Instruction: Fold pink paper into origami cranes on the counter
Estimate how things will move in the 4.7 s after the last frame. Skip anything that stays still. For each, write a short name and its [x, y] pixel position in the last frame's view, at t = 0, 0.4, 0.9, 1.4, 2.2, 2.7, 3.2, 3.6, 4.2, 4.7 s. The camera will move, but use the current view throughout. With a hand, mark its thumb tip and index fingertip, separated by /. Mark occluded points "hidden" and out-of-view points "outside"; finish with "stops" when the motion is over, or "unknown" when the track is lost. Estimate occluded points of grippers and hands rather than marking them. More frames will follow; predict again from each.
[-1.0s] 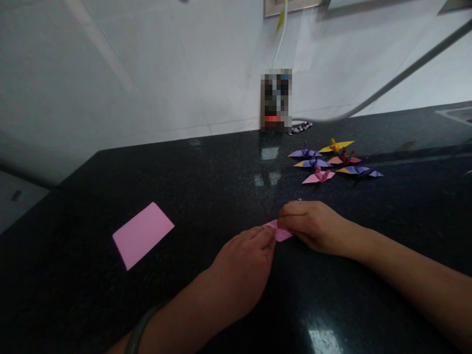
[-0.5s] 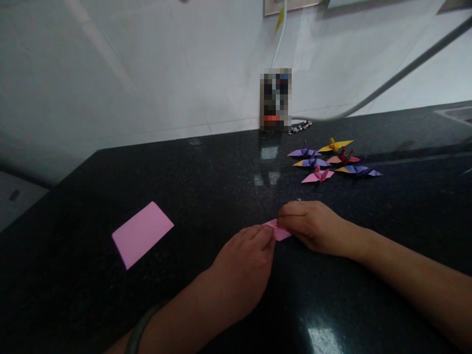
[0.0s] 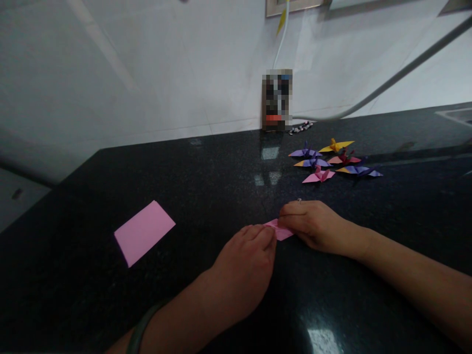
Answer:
left hand: [270, 257]/[283, 239] [270, 258]/[282, 241] [270, 259]/[282, 240] [269, 258]/[282, 241] [270, 241]/[278, 229] [275, 245]/[274, 231] [277, 246]/[276, 230] [278, 246]/[275, 234] [275, 244]/[271, 235] [270, 241]/[271, 234]
right hand: [291, 227]/[278, 230] [292, 230]/[281, 234] [294, 242]/[283, 238] [292, 239]/[282, 238] [293, 242]/[284, 235] [293, 242]/[290, 238] [294, 244]/[290, 239] [298, 236]/[281, 230] [300, 240]/[294, 237] [297, 233]/[289, 234]

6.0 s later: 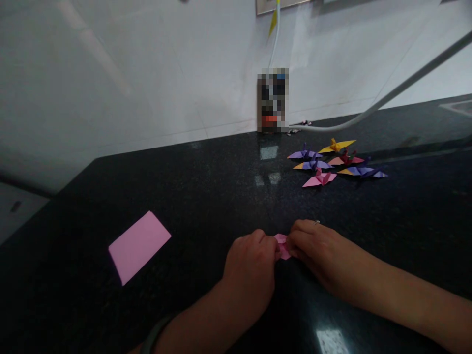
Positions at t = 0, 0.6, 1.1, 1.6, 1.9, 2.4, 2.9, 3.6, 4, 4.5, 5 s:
left hand: [271, 250]/[274, 257] [270, 251]/[273, 254] [269, 249]/[272, 253] [272, 248]/[273, 251] [276, 250]/[277, 254] [274, 249]/[274, 255] [279, 249]/[279, 248] [274, 248]/[275, 252] [273, 248]/[273, 255] [273, 247]/[275, 255] [270, 247]/[272, 253]
right hand: [304, 252]/[293, 259] [300, 248]/[296, 255] [295, 244]/[293, 251] [297, 247]/[295, 252] [296, 250]/[292, 253] [295, 245]/[291, 253] [296, 244]/[292, 253] [296, 245]/[291, 254] [295, 245]/[290, 253] [293, 243]/[292, 253] [292, 243]/[291, 248]

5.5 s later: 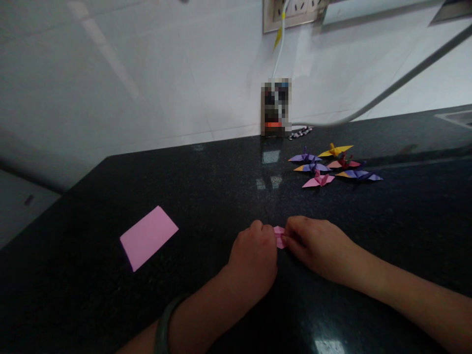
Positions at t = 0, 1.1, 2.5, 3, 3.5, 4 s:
partly folded pink origami paper: [280, 237] [279, 236] [277, 238] [284, 243] [286, 244] [280, 249]
left hand: [267, 242]/[270, 244] [265, 260]/[278, 246] [271, 255]/[279, 245] [271, 251]/[285, 238] [275, 240]/[284, 236] [269, 244]/[272, 244]
right hand: [290, 237]/[292, 242] [304, 257]/[286, 252] [290, 250]/[281, 240] [300, 249]/[289, 246] [297, 235]/[289, 237] [289, 242]/[287, 241]

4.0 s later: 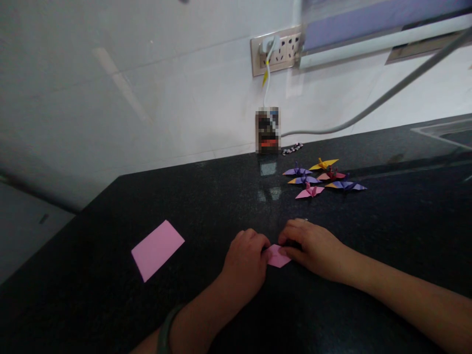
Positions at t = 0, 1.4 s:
partly folded pink origami paper: [277, 256] [273, 245]
left hand: [267, 251]/[270, 252] [271, 255]/[275, 260]
right hand: [285, 248]/[283, 248] [279, 262]/[275, 259]

